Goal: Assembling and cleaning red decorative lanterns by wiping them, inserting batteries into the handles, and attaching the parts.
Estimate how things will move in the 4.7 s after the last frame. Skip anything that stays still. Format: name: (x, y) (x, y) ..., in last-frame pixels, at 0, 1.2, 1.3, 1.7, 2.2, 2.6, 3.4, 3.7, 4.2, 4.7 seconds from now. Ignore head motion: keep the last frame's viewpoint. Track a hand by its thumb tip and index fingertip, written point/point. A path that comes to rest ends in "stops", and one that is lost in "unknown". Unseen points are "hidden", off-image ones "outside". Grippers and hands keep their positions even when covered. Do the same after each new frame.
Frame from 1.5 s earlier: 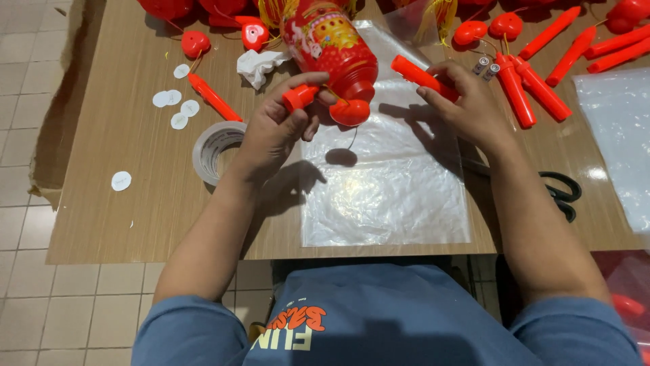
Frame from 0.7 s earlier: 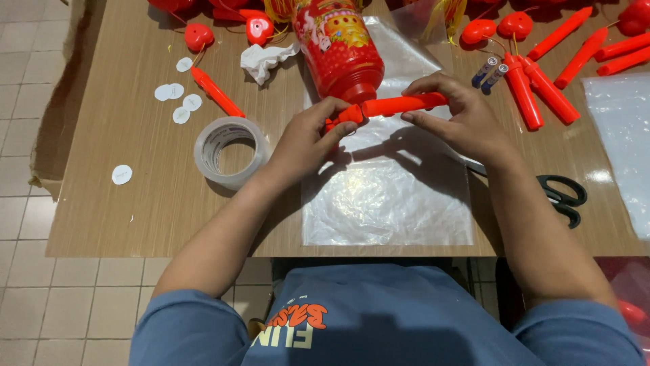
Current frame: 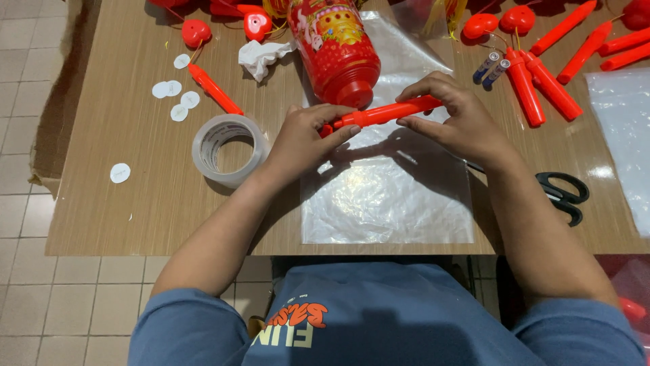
right hand: (402, 123)/(399, 98) (411, 112)/(406, 102) (413, 105)/(407, 109) (411, 119)/(410, 104) (413, 124)/(415, 98) (414, 105)/(398, 103) (410, 121)/(409, 96) (416, 101)/(405, 102) (413, 104)/(410, 120) (408, 107)/(412, 121)

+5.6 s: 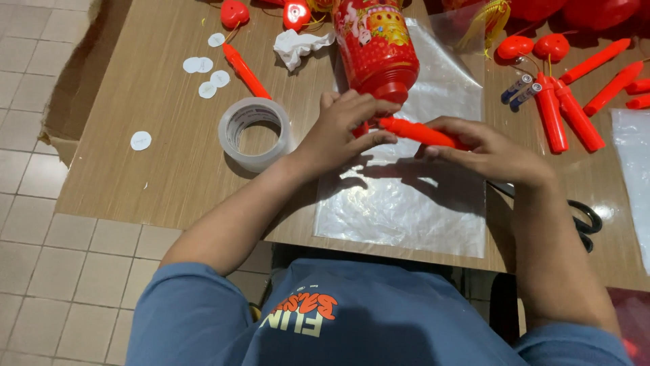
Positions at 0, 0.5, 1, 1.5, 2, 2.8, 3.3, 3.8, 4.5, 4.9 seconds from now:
red decorative lantern with yellow tassel: (374, 46) (409, 50) (415, 106) (397, 117) (400, 128) (428, 105) (428, 102) (409, 138) (407, 135) (380, 104)
red plastic handle tube: (432, 137) (569, 99) (598, 111) (462, 98) (464, 84) (482, 78) (490, 71) (450, 86) (449, 117) (448, 131)
red plastic handle cap: (391, 125) (628, 51) (543, 56) (489, 59) hidden hidden hidden hidden hidden hidden
crumpled white tissue: (299, 47) (299, 47) (299, 47) (299, 47) (299, 47) (299, 47) (341, 28) (450, 101) (425, 113) (374, 78)
left hand: (395, 141)/(400, 114) (376, 127)/(364, 55) (406, 164)/(367, 74) (376, 107)/(369, 68) (354, 83)/(403, 83) (318, 22)/(313, 25) (334, 21)/(325, 27) (444, 139)/(450, 120) (430, 153)/(434, 121) (406, 107)/(399, 75)
right hand: (433, 154)/(414, 140) (555, 111)/(534, 97) (619, 125)/(537, 55) (446, 117)/(439, 89) (455, 104)/(394, 108) (485, 92)/(424, 82) (490, 89)/(428, 77) (455, 89)/(408, 95) (442, 91)/(433, 100) (445, 98)/(432, 93)

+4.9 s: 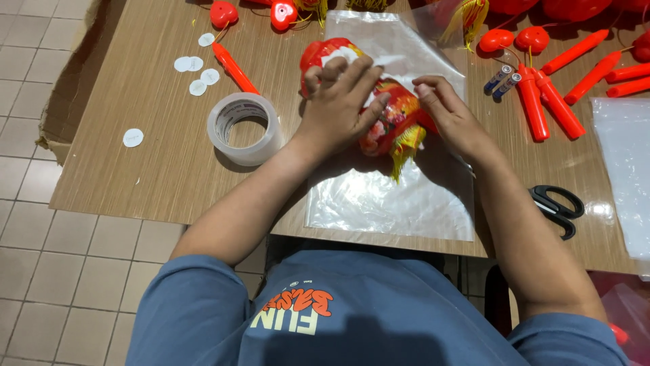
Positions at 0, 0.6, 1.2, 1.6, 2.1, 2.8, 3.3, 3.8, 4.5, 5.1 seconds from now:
red decorative lantern with yellow tassel: (364, 99) (353, 79) (351, 82) (352, 96) (348, 99) (355, 88) (354, 85) (357, 96) stops
crumpled white tissue: (350, 69) (385, 82) (374, 82) (339, 65) (309, 56) (353, 83) (369, 96) (325, 63) (308, 56) (311, 58)
left hand: (386, 99)/(379, 69) (384, 107)/(388, 78) (400, 115)/(403, 82) (368, 77)/(353, 41) (349, 63)/(331, 33) (392, 100)/(389, 62) (406, 128)/(410, 87) (365, 76)/(355, 43) (345, 61)/(333, 34) (351, 67)/(341, 38)
right hand: (424, 89)/(412, 86) (382, 142)/(403, 82) (375, 154)/(404, 87) (358, 162)/(393, 81) (357, 165)/(384, 87) (377, 153)/(406, 78) (380, 155)/(405, 80) (376, 151)/(400, 85) (383, 164)/(390, 92) (373, 163)/(394, 87)

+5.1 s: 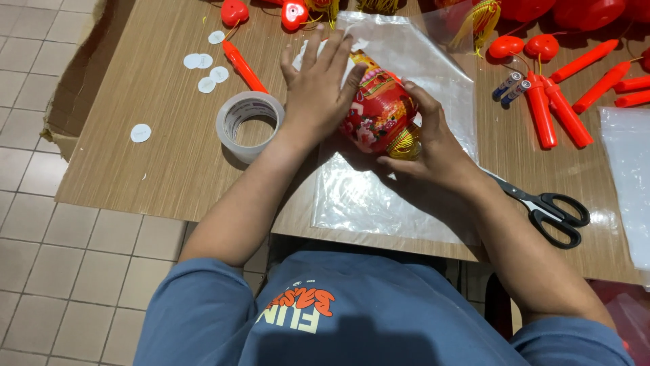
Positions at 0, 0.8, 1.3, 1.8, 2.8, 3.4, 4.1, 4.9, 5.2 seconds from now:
red decorative lantern with yellow tassel: (366, 100) (367, 95) (370, 85) (374, 98) (368, 104) (386, 116) (424, 89) (420, 93) (426, 88)
crumpled white tissue: (327, 57) (330, 46) (381, 90) (358, 71) (335, 41) (347, 60) (409, 107) (400, 103) (415, 141)
left hand: (363, 67)/(354, 38) (358, 62)/(348, 31) (412, 126)/(415, 84) (390, 94)/(386, 52) (354, 62)/(342, 32) (331, 56)/(349, 50) (399, 134)/(404, 118) (397, 132)/(401, 113) (410, 178)/(425, 153)
right hand: (381, 165)/(406, 88) (382, 162)/(412, 85) (388, 156)/(424, 82) (387, 158)/(414, 87) (404, 144)/(403, 93) (399, 173)/(411, 83) (407, 133)/(464, 65) (402, 136)/(455, 62) (408, 132)/(463, 57)

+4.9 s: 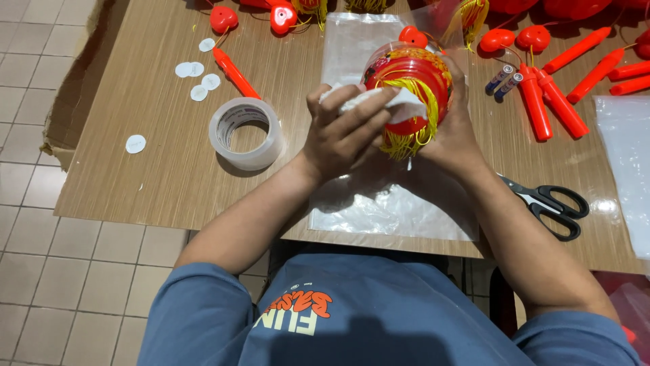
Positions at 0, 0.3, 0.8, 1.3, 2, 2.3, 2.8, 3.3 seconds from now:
red decorative lantern with yellow tassel: (408, 91) (414, 86) (398, 88) (383, 104) (369, 108) (366, 107) (366, 107) (372, 106)
red plastic handle tube: (393, 87) (393, 87) (393, 87) (393, 87) (393, 87) (412, 97) (442, 112) (411, 128)
red plastic handle cap: (380, 70) (380, 70) (380, 70) (380, 70) (380, 70) (380, 70) (433, 82) hidden
crumpled white tissue: (386, 103) (402, 140) (396, 121) (352, 70) (273, 41) (263, 35) (281, 55) (271, 56)
left hand: (385, 132)/(389, 113) (400, 178)/(415, 152) (399, 158)/(407, 139) (337, 96)/(349, 83) (272, 19)/(285, 18) (287, 13)/(278, 49) (305, 52)/(289, 1) (382, 98)/(341, 64)
right hand: (393, 135)/(440, 59) (399, 131)/(448, 53) (398, 135)/(433, 61) (385, 146)/(403, 73) (384, 164)/(377, 94) (403, 148)/(398, 78) (443, 99)/(447, 83) (416, 105)/(407, 104)

